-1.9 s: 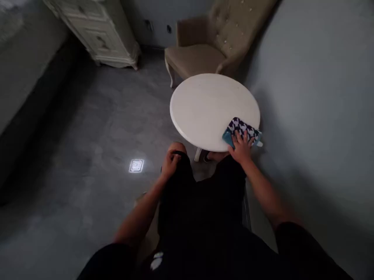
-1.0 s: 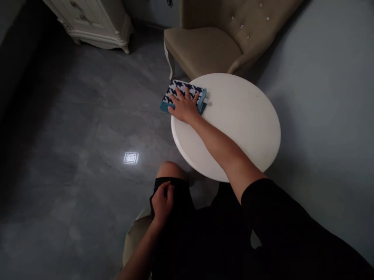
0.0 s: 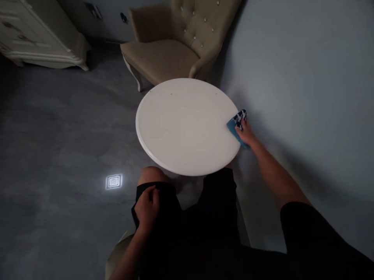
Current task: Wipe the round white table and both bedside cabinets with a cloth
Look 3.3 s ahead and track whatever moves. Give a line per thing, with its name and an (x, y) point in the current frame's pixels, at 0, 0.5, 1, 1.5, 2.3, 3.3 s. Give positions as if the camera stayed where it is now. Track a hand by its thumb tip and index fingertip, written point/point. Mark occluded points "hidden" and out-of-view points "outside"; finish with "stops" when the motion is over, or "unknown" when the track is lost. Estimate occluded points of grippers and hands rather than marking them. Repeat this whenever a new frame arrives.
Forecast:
blue houndstooth cloth: (193, 114) (176, 159) (147, 95) (222, 95) (173, 150) (218, 138)
left hand: (154, 190)/(154, 187) (153, 195)/(154, 192) (146, 193)/(147, 192) (149, 190)/(149, 189) (154, 195)/(155, 192) (153, 196)/(155, 191)

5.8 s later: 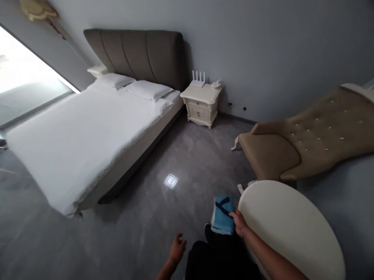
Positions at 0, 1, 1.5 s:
blue houndstooth cloth: (223, 215) (207, 126) (222, 84)
left hand: (191, 228)/(188, 228) (194, 126)/(193, 129) unknown
right hand: (229, 214)/(227, 209) (212, 121)/(210, 122) (222, 80)/(224, 84)

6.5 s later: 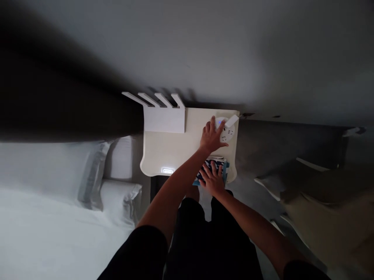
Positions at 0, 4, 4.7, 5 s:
blue houndstooth cloth: (213, 171) (191, 170) (157, 165) (185, 141)
white four-antenna router: (164, 120) hidden (158, 121) (156, 119)
right hand: (201, 179)/(199, 169) (182, 180)/(179, 170) (150, 179)/(146, 168) (176, 146)/(178, 135)

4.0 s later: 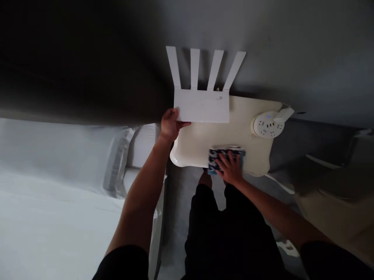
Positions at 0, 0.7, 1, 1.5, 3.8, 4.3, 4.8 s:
blue houndstooth cloth: (226, 160) (192, 154) (225, 130) (221, 149) hidden (216, 132) (221, 154)
white four-antenna router: hidden (212, 103) (212, 101) (211, 99) (214, 96) (216, 92) (221, 93)
right hand: (216, 171)/(212, 160) (186, 167)/(181, 157) (215, 135)/(216, 124) (212, 156)/(211, 145) unknown

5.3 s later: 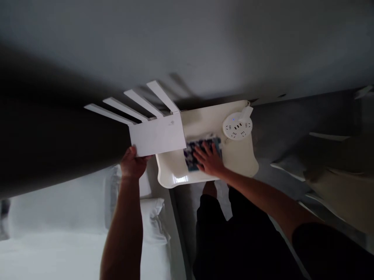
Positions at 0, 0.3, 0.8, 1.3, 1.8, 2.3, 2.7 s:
blue houndstooth cloth: (203, 153) (205, 159) (214, 171) (213, 170) (219, 171) (219, 126) (236, 124)
white four-antenna router: (158, 135) (164, 132) (171, 131) (174, 133) stops
round white power strip: (237, 126) (237, 126) (237, 126) (237, 126) (243, 123) (263, 83) (258, 93)
left hand: (134, 142)/(138, 144) (144, 137)/(145, 143) (154, 133)/(155, 143) unknown
right hand: (198, 164)/(192, 153) (203, 171)/(195, 161) (214, 186)/(206, 176) (215, 183)/(206, 176) (212, 182)/(206, 174) (214, 132)/(213, 122) (228, 132)/(226, 121)

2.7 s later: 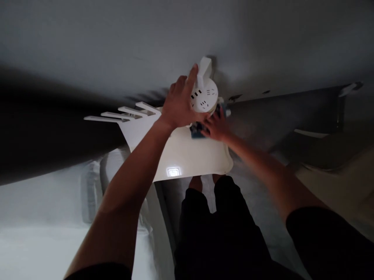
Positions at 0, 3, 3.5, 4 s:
blue houndstooth cloth: (209, 123) hidden outside outside
round white power strip: (203, 95) (213, 238) hidden hidden
left hand: (208, 117)/(194, 67) outside outside outside

